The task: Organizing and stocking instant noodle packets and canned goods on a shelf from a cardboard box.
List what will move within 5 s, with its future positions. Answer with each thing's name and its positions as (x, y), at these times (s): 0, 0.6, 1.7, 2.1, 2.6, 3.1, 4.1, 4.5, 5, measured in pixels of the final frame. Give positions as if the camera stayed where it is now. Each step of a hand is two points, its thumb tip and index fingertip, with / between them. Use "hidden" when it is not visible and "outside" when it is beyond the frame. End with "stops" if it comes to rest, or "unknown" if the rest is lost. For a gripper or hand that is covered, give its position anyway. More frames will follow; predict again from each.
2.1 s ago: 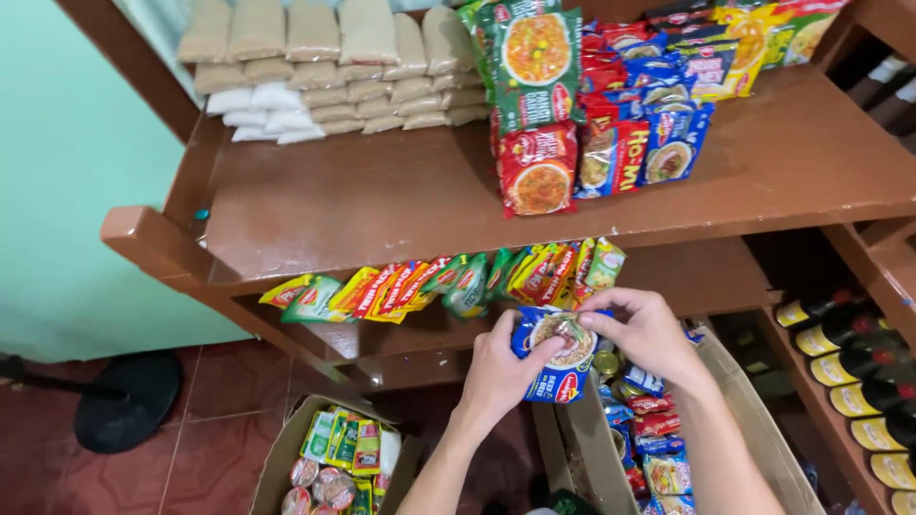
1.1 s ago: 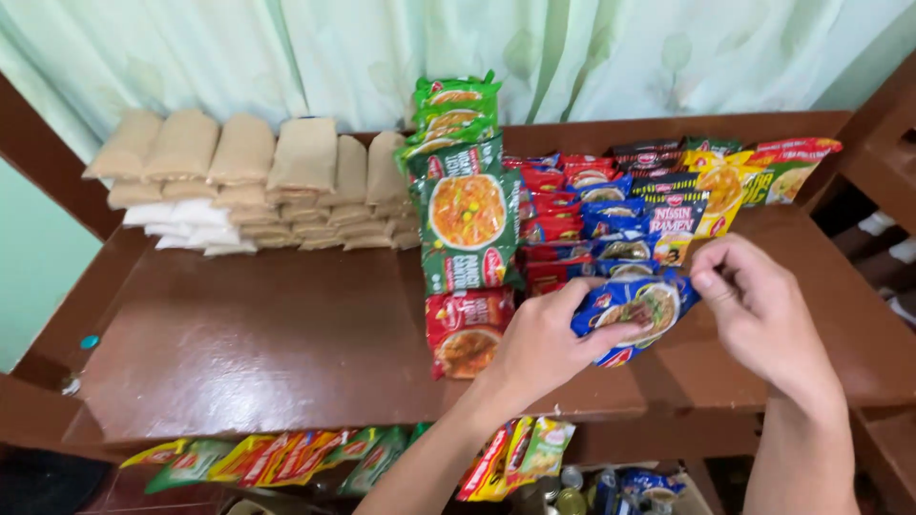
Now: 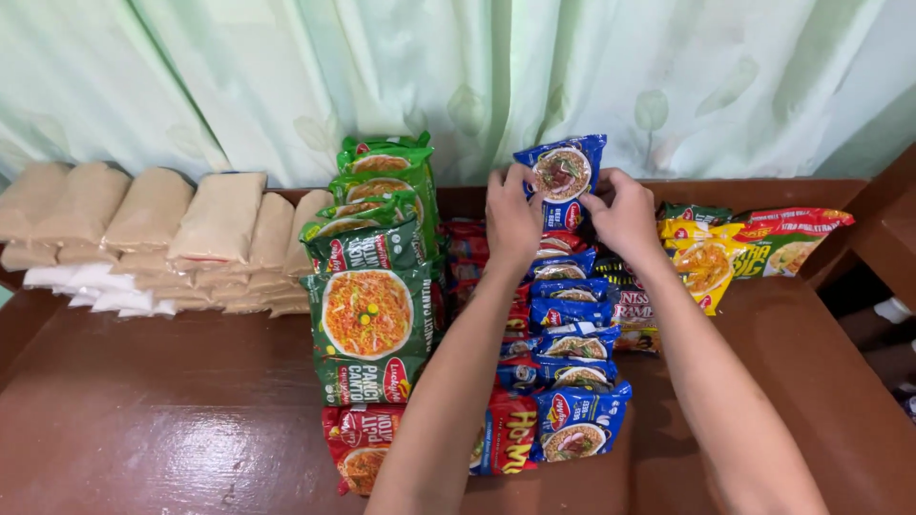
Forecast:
left hand: (536, 192)/(528, 180) (543, 207)/(534, 180) (627, 349)/(607, 306) outside outside outside outside outside outside
right hand: (585, 196)/(595, 183) (584, 208)/(598, 194) (694, 314)/(718, 302) outside outside outside outside outside outside

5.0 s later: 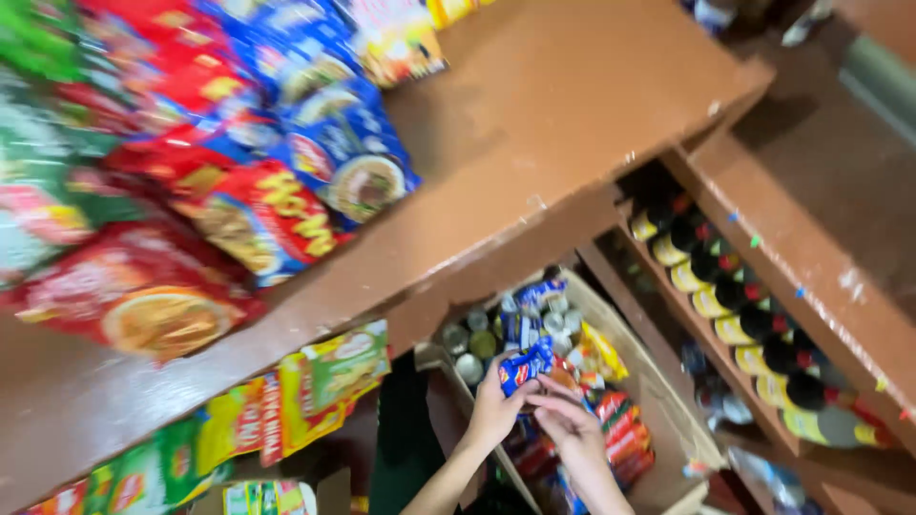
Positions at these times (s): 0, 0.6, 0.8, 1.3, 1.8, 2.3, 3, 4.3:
blue Lucky Me beef noodle packet: (525, 368) (399, 351) (289, 260) outside outside outside outside outside
left hand: (539, 387)/(520, 353) (362, 353)/(346, 311) (228, 239)/(180, 212) outside outside (243, 5)/outside (255, 37)/outside (497, 406)/(517, 382)
right hand: (539, 417)/(532, 397) (448, 359)/(459, 293) (357, 264)/(365, 194) outside outside outside (344, 94)/outside (572, 423)/(577, 408)

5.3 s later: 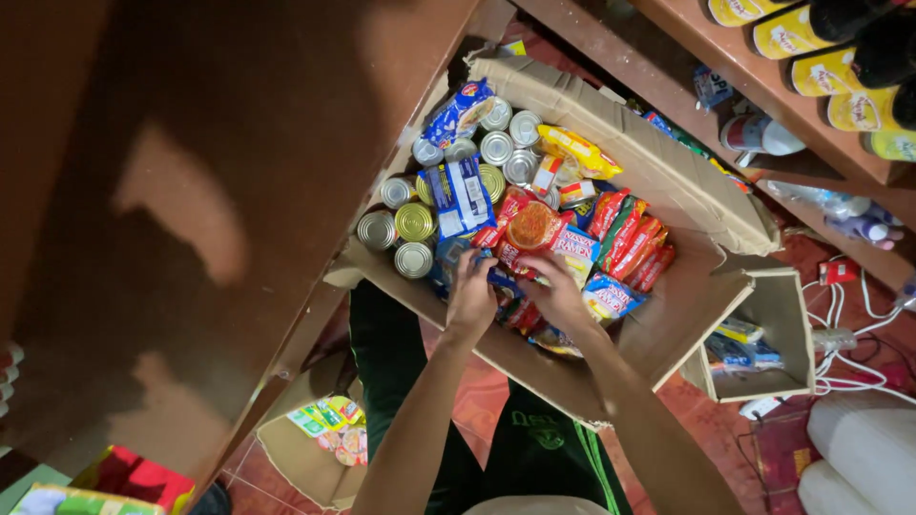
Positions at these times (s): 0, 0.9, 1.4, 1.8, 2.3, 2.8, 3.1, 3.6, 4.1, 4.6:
red pancit canton packet: (527, 233) (550, 291) (474, 390) (335, 496) hidden hidden hidden hidden hidden hidden
left hand: (485, 285)/(493, 260) (489, 266)/(490, 258) (459, 325)/(456, 318) (305, 406)/(310, 380) unknown
right hand: (525, 282)/(528, 262) (579, 281)/(579, 277) (523, 324)/(522, 309) (407, 372)/(422, 341) unknown

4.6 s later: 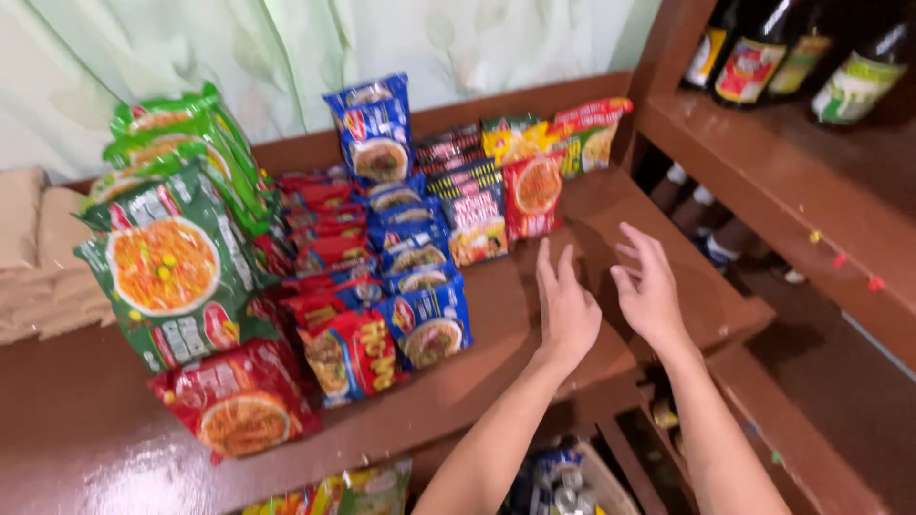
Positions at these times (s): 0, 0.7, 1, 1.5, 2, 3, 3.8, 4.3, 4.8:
red pancit canton packet: outside outside outside outside outside outside outside (574, 350) (548, 240)
left hand: (579, 295)/(565, 247) outside/(572, 509) outside outside outside outside (553, 507)/(557, 495) (561, 377)/(527, 361) (537, 259)/(524, 246)
right hand: (616, 269)/(622, 225) outside/(584, 512) outside outside outside outside outside (616, 353)/(618, 340) (554, 251)/(584, 212)

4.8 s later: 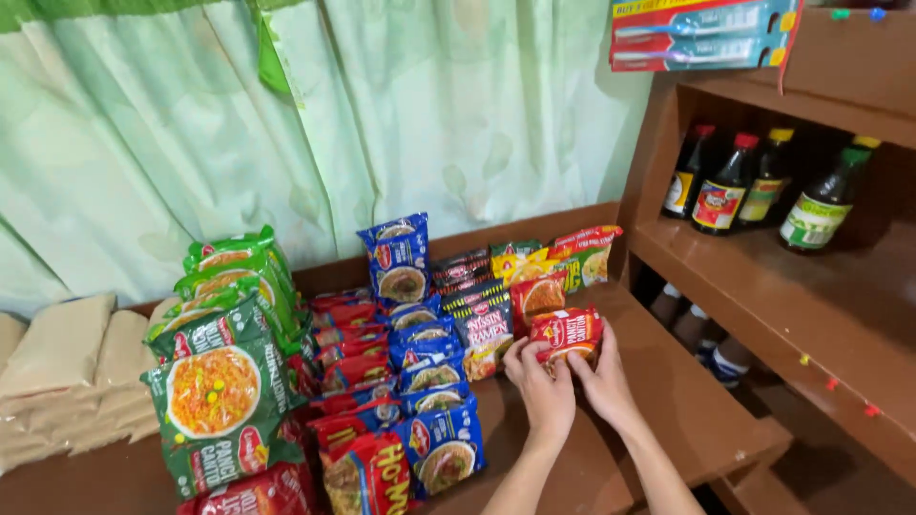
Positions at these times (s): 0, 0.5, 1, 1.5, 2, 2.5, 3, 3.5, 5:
red pancit canton packet: (567, 339) (543, 313) (537, 311) (535, 313) (538, 320) (563, 361) (552, 341) (534, 318) (542, 316)
left hand: (557, 359)/(544, 346) (553, 364)/(532, 327) (556, 372)/(530, 330) (562, 375)/(537, 331) (562, 380)/(543, 343) (588, 419)/(571, 380) (565, 392)/(545, 355) (569, 387)/(541, 342) (567, 382)/(543, 342)
right hand: (573, 351)/(600, 313) (551, 325)/(576, 293) (547, 326)/(573, 290) (547, 329)/(569, 295) (549, 332)/(581, 296) (597, 383)/(608, 347) (570, 352)/(573, 321) (540, 322)/(544, 294) (567, 307)/(588, 290)

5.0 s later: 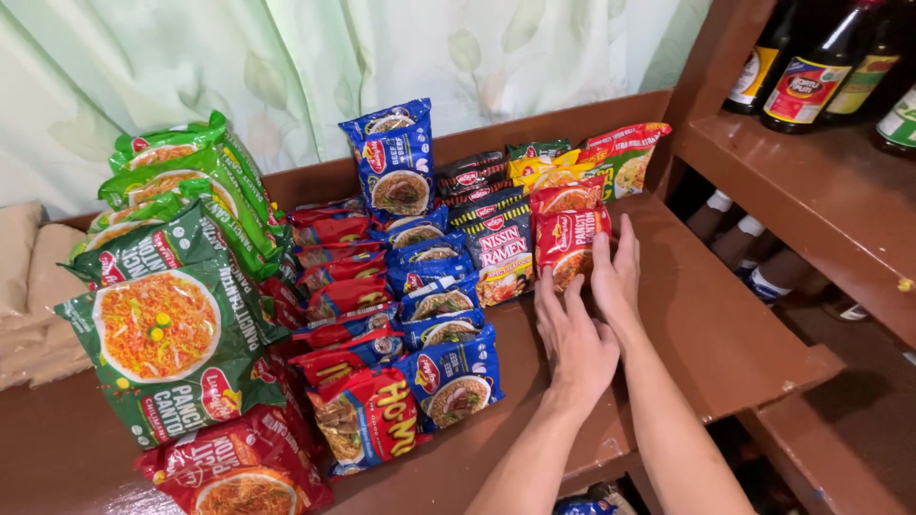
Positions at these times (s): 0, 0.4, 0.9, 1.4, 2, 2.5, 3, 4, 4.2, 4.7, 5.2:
light blue Nissin Ramen packet: hidden hidden outside outside outside outside outside (598, 365) (556, 303) (503, 253) (516, 247)
left hand: (599, 324)/(574, 277) (603, 330)/(599, 292) outside outside outside outside outside (564, 320)/(549, 295) (532, 263)/(532, 243) (486, 228)/(497, 224) (492, 238)/(496, 209)
right hand: (601, 234)/(627, 214) (716, 351)/(737, 325) outside outside outside outside outside (542, 392)/(619, 372) (524, 332)/(583, 309) (491, 302)/(519, 264) (487, 304)/(502, 273)

